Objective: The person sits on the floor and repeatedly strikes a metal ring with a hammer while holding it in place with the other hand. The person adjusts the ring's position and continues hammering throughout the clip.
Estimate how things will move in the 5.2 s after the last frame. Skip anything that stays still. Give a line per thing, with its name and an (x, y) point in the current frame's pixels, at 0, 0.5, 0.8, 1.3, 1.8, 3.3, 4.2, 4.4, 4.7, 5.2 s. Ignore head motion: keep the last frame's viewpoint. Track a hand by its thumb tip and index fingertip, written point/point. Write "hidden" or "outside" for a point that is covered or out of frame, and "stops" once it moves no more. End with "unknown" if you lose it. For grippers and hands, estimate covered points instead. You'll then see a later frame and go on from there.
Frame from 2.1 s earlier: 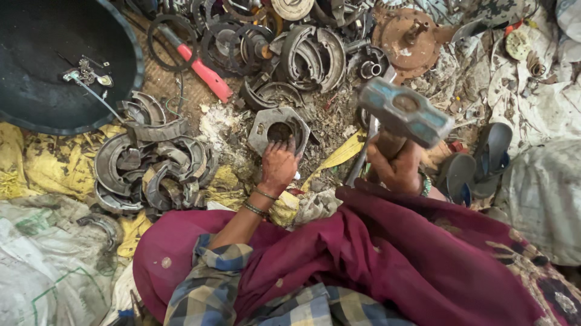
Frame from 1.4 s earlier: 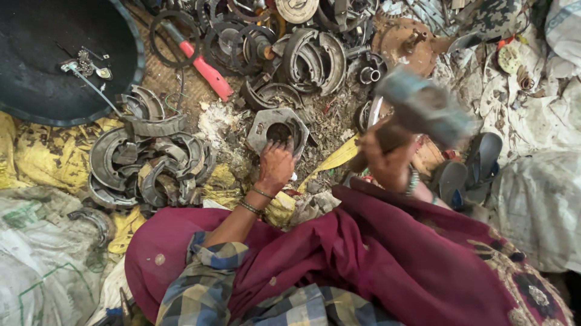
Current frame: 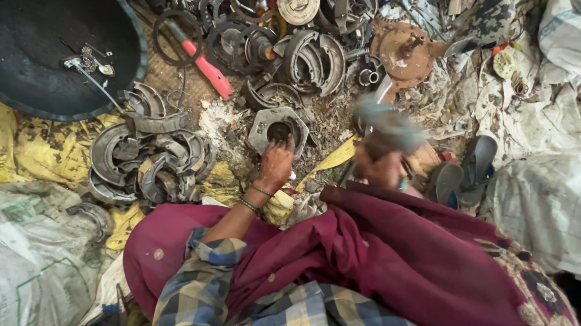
blue-headed hammer with wooden handle: (389, 129) (410, 108) (319, 139) (413, 146) (367, 117) (416, 127) (322, 147) (327, 146) (330, 152) (329, 151)
curved metal brake shoe: (293, 129) (293, 128) (290, 129) (294, 127) (294, 128) (292, 126) (291, 123) (282, 120) (283, 130) (286, 139)
left hand: (283, 156)/(288, 134) (289, 151)/(289, 131) (292, 153)/(289, 131) (292, 150)/(289, 130) (285, 154)/(289, 135) (288, 150)/(289, 133) (289, 142)/(289, 135) (276, 140)/(278, 125) (292, 133)/(288, 126) (292, 126)/(282, 124)
right hand: (356, 144)/(357, 144) (377, 148)/(390, 134) (334, 161)/(340, 156) (357, 148)/(366, 132) (362, 159)/(370, 147) (374, 159)/(382, 144) (333, 173)/(341, 163) (334, 185)/(340, 175) (333, 184)/(340, 176) (338, 183)/(343, 176)

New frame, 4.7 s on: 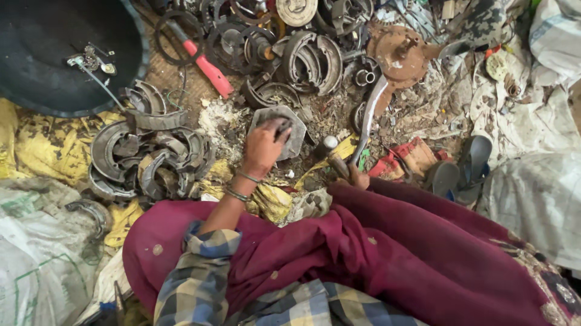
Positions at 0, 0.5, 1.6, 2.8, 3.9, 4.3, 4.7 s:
blue-headed hammer with wooden handle: (329, 149) (328, 149) (363, 111) (325, 119) (381, 121) (337, 111) (360, 127)
left hand: (291, 129)/(287, 123) (291, 123)/(282, 122) (288, 156)/(286, 143) (285, 156)/(281, 149) (295, 153)/(289, 136) (291, 157)/(289, 135) (291, 152)/(288, 142)
right hand: (332, 181)/(339, 174) (336, 181)/(341, 174) (364, 152)/(368, 140) (327, 151)/(336, 146) (360, 148)/(360, 139) (344, 148)/(346, 148) (348, 152)/(350, 146)

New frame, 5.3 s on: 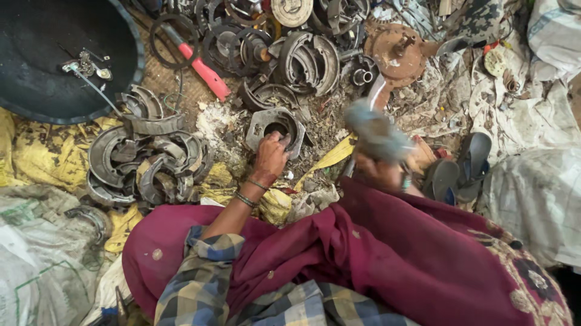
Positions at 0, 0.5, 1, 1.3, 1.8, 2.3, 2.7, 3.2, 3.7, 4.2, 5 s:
blue-headed hammer with wooden handle: (378, 134) (352, 121) (329, 129) (407, 127) (338, 135) (326, 141) (386, 118) (335, 141) (396, 138) (403, 142) (405, 148)
curved metal brake shoe: (291, 127) (292, 126) (292, 126) (293, 126) (292, 125) (293, 126) (291, 126) (282, 117) (274, 113) (262, 114) (273, 133)
long curved metal blade: (374, 92) (374, 92) (374, 92) (374, 92) (374, 92) (374, 92) (374, 92) (374, 92) (374, 92) (374, 92) (387, 136)
left hand: (290, 152)/(290, 137) (292, 152)/(289, 140) (289, 150)/(291, 136) (293, 151)/(292, 136) (290, 152)/(291, 135) (292, 152)/(291, 138) (293, 149)/(292, 134) (286, 142)/(282, 125) (268, 126)/(267, 112) (258, 128)/(248, 115) (276, 146)/(265, 128)
right hand: (354, 152)/(356, 144) (360, 157)/(361, 148) (340, 160)/(342, 157) (377, 156)/(373, 152) (342, 164)/(346, 160) (337, 165)/(342, 157) (382, 155)/(384, 135) (343, 168)/(349, 164) (394, 159)/(391, 169) (376, 155)/(384, 151) (356, 155)/(358, 157)

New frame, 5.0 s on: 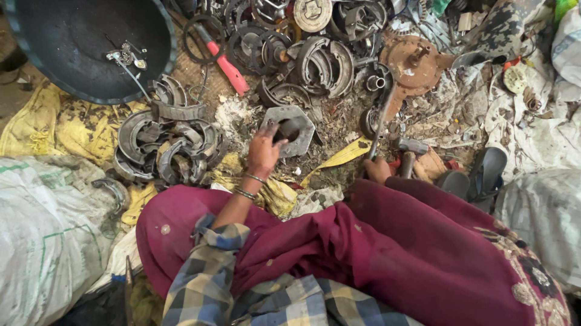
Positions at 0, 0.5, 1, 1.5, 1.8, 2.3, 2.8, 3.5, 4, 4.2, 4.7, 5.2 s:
curved metal brake shoe: (285, 129) (300, 137) stops
long curved metal blade: (380, 122) (381, 98) (330, 116) (311, 119) (341, 131) (355, 130) (368, 128) (333, 119) (311, 129) (351, 96) (342, 104) (334, 103)
left hand: (286, 141)/(277, 124) (291, 151)/(287, 134) stops
right hand: (365, 159)/(367, 163) (361, 163)/(363, 163) (344, 166)/(351, 165) (338, 173)/(344, 166) (344, 160)/(347, 158) (348, 157)/(349, 162) (353, 158)/(359, 157) (343, 161)/(351, 159) (334, 171)/(343, 169) (356, 155)/(362, 150) (351, 152)/(362, 150) (348, 158)/(358, 155)

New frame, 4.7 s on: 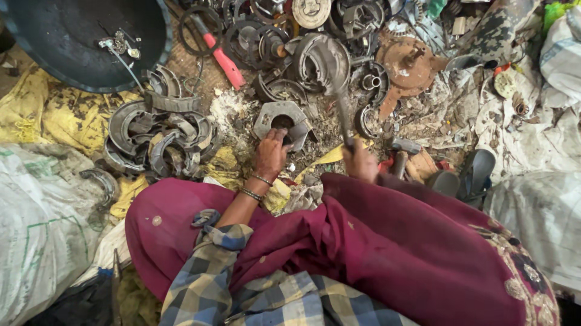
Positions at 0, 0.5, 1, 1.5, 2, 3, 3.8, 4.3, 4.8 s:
long curved metal blade: (340, 98) (331, 98) (308, 105) (313, 109) (310, 114) (320, 121) (379, 109) (387, 118) (379, 123)
right hand: (345, 150)/(356, 148) (341, 155)/(352, 153) (332, 160)/(339, 154) (335, 162)/(342, 157) (328, 167)/(337, 158) (326, 174)/(336, 166) (348, 152)/(355, 146) (353, 155)/(354, 153) (350, 154)/(356, 146)

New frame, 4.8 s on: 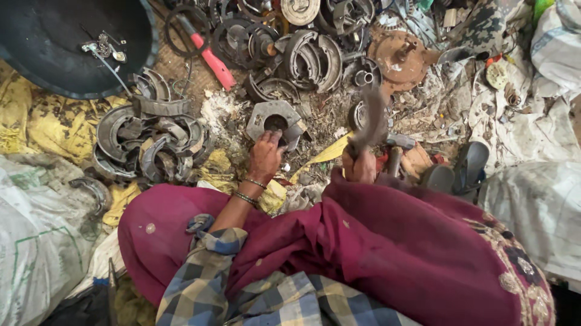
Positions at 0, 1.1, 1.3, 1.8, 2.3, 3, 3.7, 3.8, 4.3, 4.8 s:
long curved metal blade: (372, 120) (357, 105) (301, 121) (307, 123) (308, 118) (335, 96) (308, 120) (304, 127) (316, 113) (303, 123)
right hand: (344, 152)/(351, 144) (344, 153)/(349, 148) (323, 162)/(331, 158) (324, 165)/(333, 162) (326, 158)/(333, 157) (342, 156)/(347, 151) (328, 167)/(334, 165) (326, 174)/(333, 177) (327, 164)/(334, 162) (322, 176)/(324, 175)

